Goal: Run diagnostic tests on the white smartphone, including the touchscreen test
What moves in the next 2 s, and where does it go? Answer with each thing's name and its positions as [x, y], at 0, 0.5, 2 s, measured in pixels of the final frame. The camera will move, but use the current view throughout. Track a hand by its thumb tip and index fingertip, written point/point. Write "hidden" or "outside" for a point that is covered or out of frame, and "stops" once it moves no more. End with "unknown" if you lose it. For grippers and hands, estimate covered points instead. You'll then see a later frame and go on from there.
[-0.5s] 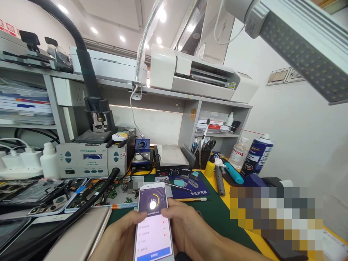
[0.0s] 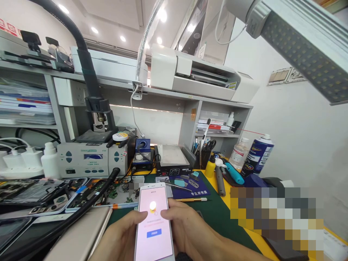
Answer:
right hand: [161, 215]/[149, 206] [156, 237]/[148, 209] [162, 231]/[149, 208]

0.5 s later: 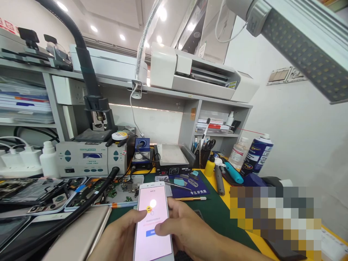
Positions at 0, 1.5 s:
left hand: [152, 206]/[164, 203] [150, 231]/[162, 203]
right hand: [156, 236]/[148, 208] [161, 230]/[149, 207]

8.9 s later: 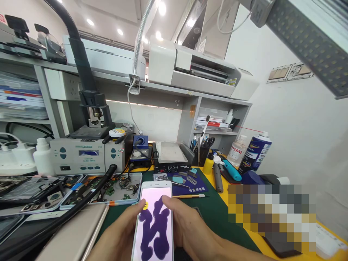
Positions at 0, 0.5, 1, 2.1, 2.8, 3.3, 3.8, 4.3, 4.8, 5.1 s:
right hand: [161, 194]/[146, 214] [165, 211]/[150, 213] [163, 235]/[149, 209] outside/[148, 205] outside/[148, 207] outside/[147, 208] outside/[146, 205] outside/[143, 202] [166, 259]/[144, 201] outside/[142, 203]

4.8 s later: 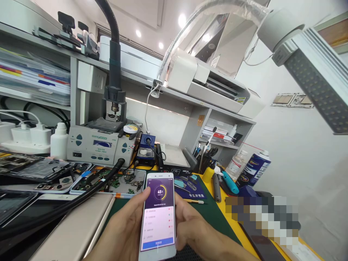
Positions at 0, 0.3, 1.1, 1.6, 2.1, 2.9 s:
left hand: [157, 189]/[174, 194] [156, 187]/[173, 195] [160, 188]/[179, 199] [160, 188]/[178, 197] [160, 189]/[178, 199] [155, 185]/[176, 200]
right hand: [173, 251]/[153, 197] [171, 253]/[152, 198] [168, 254]/[152, 200] [168, 250]/[154, 201] [167, 251]/[155, 204] [180, 218]/[159, 200]

